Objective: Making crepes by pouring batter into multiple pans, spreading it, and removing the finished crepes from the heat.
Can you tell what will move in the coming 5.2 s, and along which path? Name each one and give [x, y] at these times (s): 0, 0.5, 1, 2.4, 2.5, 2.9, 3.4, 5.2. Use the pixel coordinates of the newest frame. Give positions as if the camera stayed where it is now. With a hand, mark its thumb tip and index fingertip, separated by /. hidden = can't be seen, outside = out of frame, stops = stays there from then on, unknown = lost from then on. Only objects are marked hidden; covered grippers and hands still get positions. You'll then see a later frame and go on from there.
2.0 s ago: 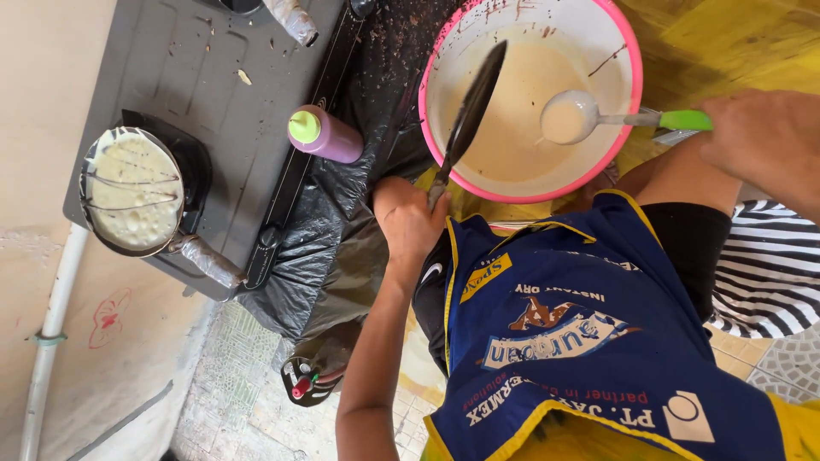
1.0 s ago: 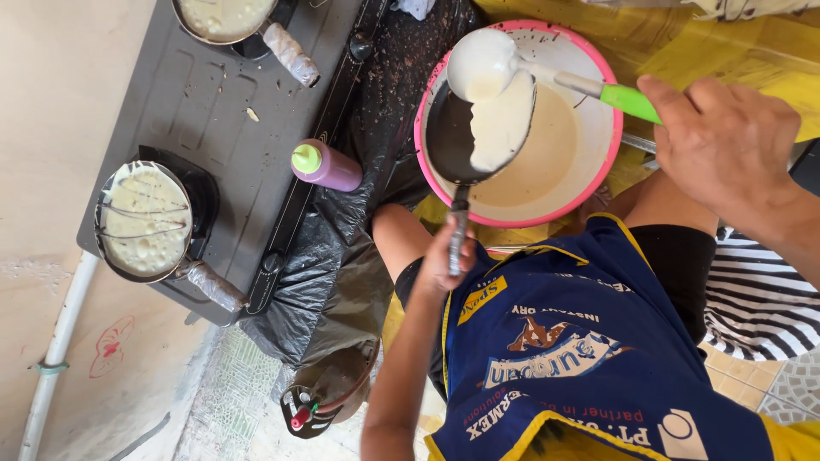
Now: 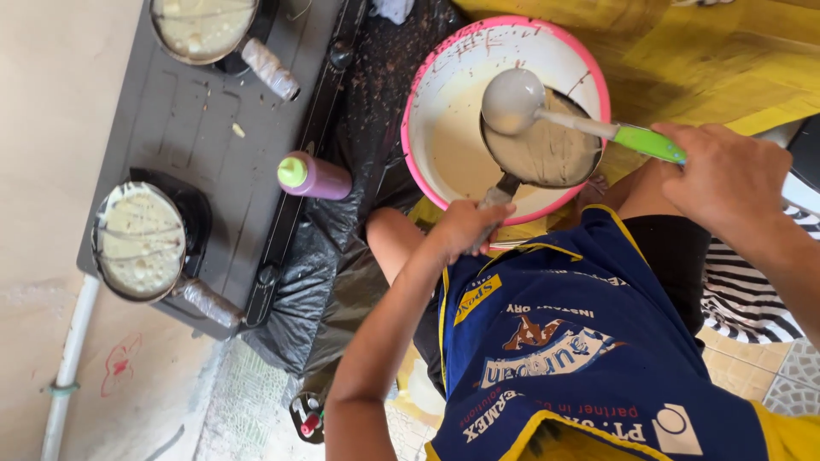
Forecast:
small black frying pan with wrapped handle: [543, 138] [572, 114] [495, 117] [562, 51] [538, 74] [475, 138] [470, 144] [140, 252]
small black frying pan with wrapped handle: [138, 241] [138, 241] [138, 241] [138, 241] [138, 241] [138, 241] [138, 241] outside
ladle with green handle: [579, 124] [630, 82] [593, 127] [577, 172] [579, 175] [576, 197] stops
left hand: [508, 208]/[499, 229] [521, 241]/[520, 241] [442, 213]/[425, 221] [453, 205]/[435, 197] [455, 202]/[443, 197] [453, 219]/[448, 224] [457, 234]/[448, 222] unknown
right hand: [686, 165]/[670, 125] [742, 152]/[734, 101] [656, 161]/[654, 138] [590, 185]/[599, 164] [585, 193]/[590, 173] [544, 231]/[541, 216] [331, 312]/[322, 301] [754, 52]/outside

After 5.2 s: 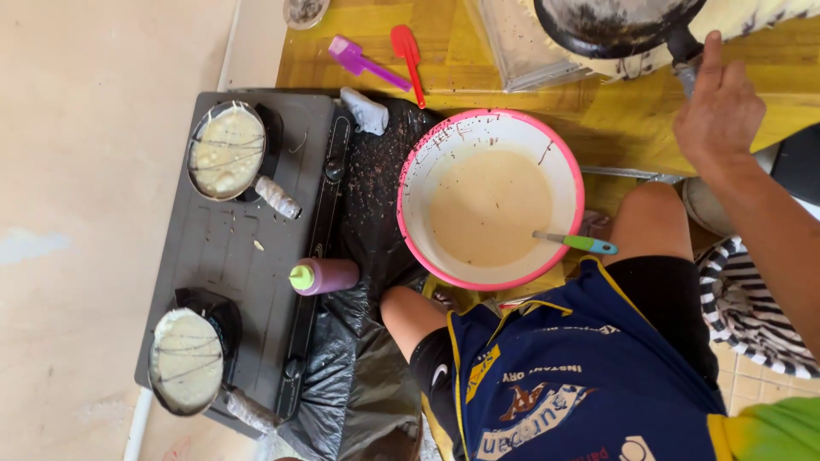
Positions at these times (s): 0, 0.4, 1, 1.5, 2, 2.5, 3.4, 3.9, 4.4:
small black frying pan with wrapped handle: [618, 18] [608, 37] [280, 261] [240, 408] [488, 230] [545, 209] [184, 385] [459, 215] [474, 207]
ladle with green handle: [570, 241] [570, 241] [570, 241] [570, 241] [570, 241] [570, 241] [570, 241] [567, 234] [580, 191]
purple squeeze bottle with green cap: [324, 275] [324, 275] [325, 275] [326, 275] [543, 248] [600, 195] [321, 274] [338, 272] [338, 272]
right hand: [699, 98]/[718, 37] [703, 91]/[718, 32] [433, 293]/[420, 324] [334, 298]/[332, 247] [522, 274]/[522, 225] [590, 228]/[609, 192] [345, 301]/[331, 248] [602, 239]/[609, 234] [667, 187]/[672, 185]

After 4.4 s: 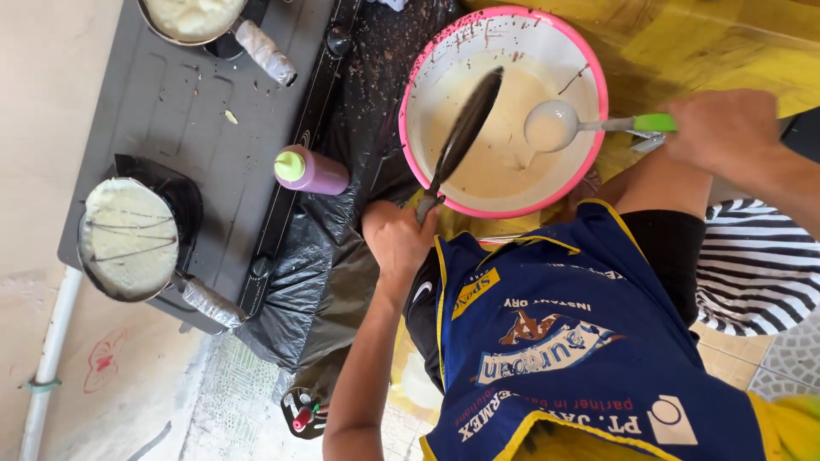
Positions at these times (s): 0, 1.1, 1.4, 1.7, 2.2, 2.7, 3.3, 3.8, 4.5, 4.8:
small black frying pan with wrapped handle: [466, 125] [470, 111] [477, 61] [540, 104] [572, 115] [583, 93] [609, 74] [566, 89] [578, 61] [586, 60]
ladle with green handle: [602, 124] [554, 85] [579, 110] [596, 96] [604, 100] [642, 49] [683, 69] [638, 69] [550, 164] [543, 169]
left hand: [433, 210]/[413, 221] [462, 220]/[480, 237] [485, 195]/[496, 212] [485, 166]/[493, 199] [503, 212]/[496, 237] [532, 228]/[532, 242] [534, 218]/[530, 232] [497, 205]/[495, 228] [453, 193]/[427, 212] [457, 191]/[430, 209]
right hand: [687, 136]/[692, 135] [666, 126]/[654, 81] [700, 164]/[686, 124] [686, 140]/[688, 95] [689, 144]/[695, 110] [734, 111]/[739, 54] [781, 140]/[789, 97] [717, 123]/[733, 80] [593, 178]/[596, 178] [586, 186]/[586, 177]

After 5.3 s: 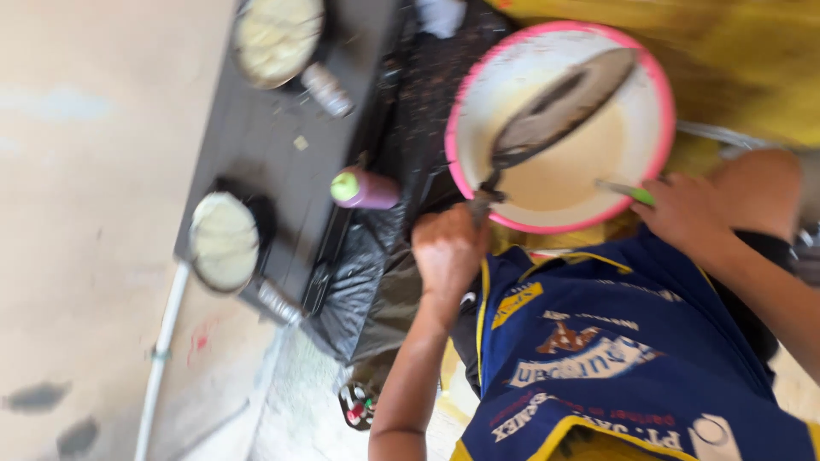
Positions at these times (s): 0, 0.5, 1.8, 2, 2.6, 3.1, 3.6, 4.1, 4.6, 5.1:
small black frying pan with wrapped handle: [564, 108] [501, 170] [251, 40] [252, 55] [272, 54] stops
small black frying pan with wrapped handle: [278, 36] [278, 36] [573, 32] [637, 32] outside outside [207, 281] [379, 213] [546, 190] [495, 161]
ladle with green handle: [624, 191] [638, 205] stops
purple squeeze bottle with green cap: [365, 190] [365, 190] [365, 190] [365, 190] [365, 190] [365, 190] [365, 190] [466, 153] [657, 178] [662, 127]
left hand: [481, 210]/[465, 224] [497, 248]/[485, 264] [301, 89]/[328, 96] [286, 118]/[310, 108] [468, 224]/[490, 230] [592, 200]/[568, 159] [368, 338]/[363, 338] [436, 306]/[446, 318] [535, 272]/[531, 297] [492, 268]/[499, 284]
right hand: [636, 204]/[649, 191] [439, 181]/[434, 165] unknown

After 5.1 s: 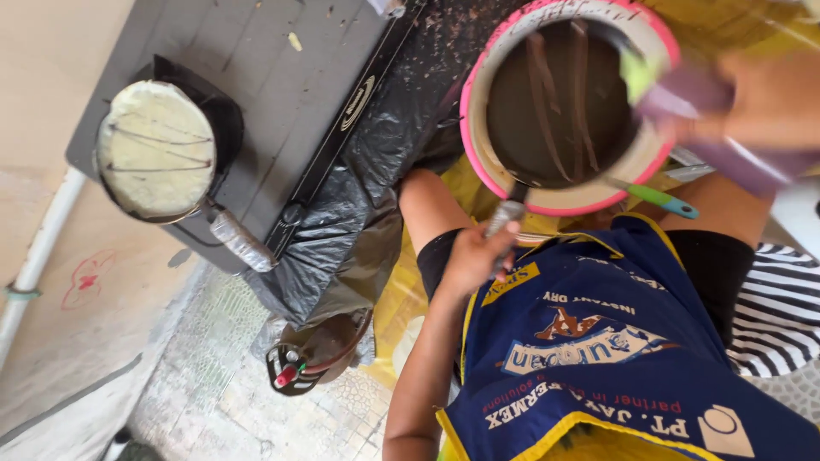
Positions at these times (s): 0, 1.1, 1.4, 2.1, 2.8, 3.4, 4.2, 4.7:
small black frying pan with wrapped handle: [564, 102] [531, 116] [526, 102] [560, 91] [563, 56] [631, 131] [692, 115] [690, 103]
ladle with green handle: [643, 193] [621, 172] [658, 138] [655, 111] [687, 89] [690, 119] [755, 109] [773, 92]
purple squeeze bottle with green cap: [711, 118] [369, 118] stops
left hand: [512, 227]/[509, 247] [501, 218]/[491, 248] [489, 198]/[477, 226] [505, 159]/[501, 189] [546, 201]/[544, 205] [575, 173]/[556, 202] [596, 245]/[586, 246] [589, 229]/[579, 233]
right hand: [667, 139]/[711, 89] [648, 187]/[657, 190] [735, 157]/[732, 155] [755, 155]/[756, 119] [799, 168]/[808, 116] [774, 173]/[788, 137] outside outside

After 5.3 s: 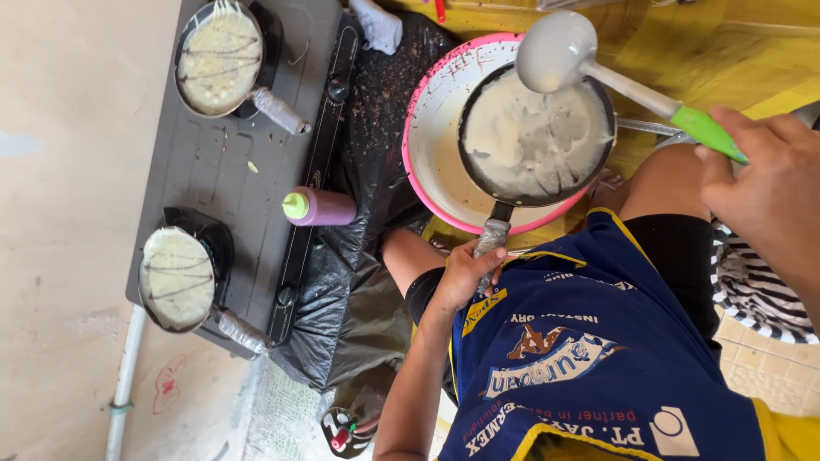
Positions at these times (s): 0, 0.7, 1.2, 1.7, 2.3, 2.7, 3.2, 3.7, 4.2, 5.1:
small black frying pan with wrapped handle: [177, 279] [177, 279] [177, 279] [177, 279] [177, 279] [177, 279] [75, 363] [131, 276] [455, 143] outside
small black frying pan with wrapped handle: [537, 133] [467, 143] [503, 120] [524, 107] [492, 118] [474, 144] [369, 142] [142, 312] [155, 302] [198, 277]
ladle with green handle: [634, 90] [569, 142] [561, 176] [569, 184] [587, 186] [573, 197] stops
left hand: [503, 251]/[502, 255] [446, 244]/[437, 262] [449, 233]/[424, 248] [453, 220]/[429, 236] [439, 222]/[434, 215] [482, 240]/[468, 240] [359, 241]/[366, 243] [233, 315]/[252, 310] [207, 363]/[240, 337] [356, 307]/[379, 318]
right hand: [712, 151]/[721, 110] [628, 177]/[629, 154] [597, 195]/[602, 206] [597, 198]/[597, 199] [613, 205]/[614, 194] [464, 279]/[445, 256] [189, 344]/[212, 346] [333, 260]/[311, 247] [595, 210]/[558, 205] [806, 50]/outside

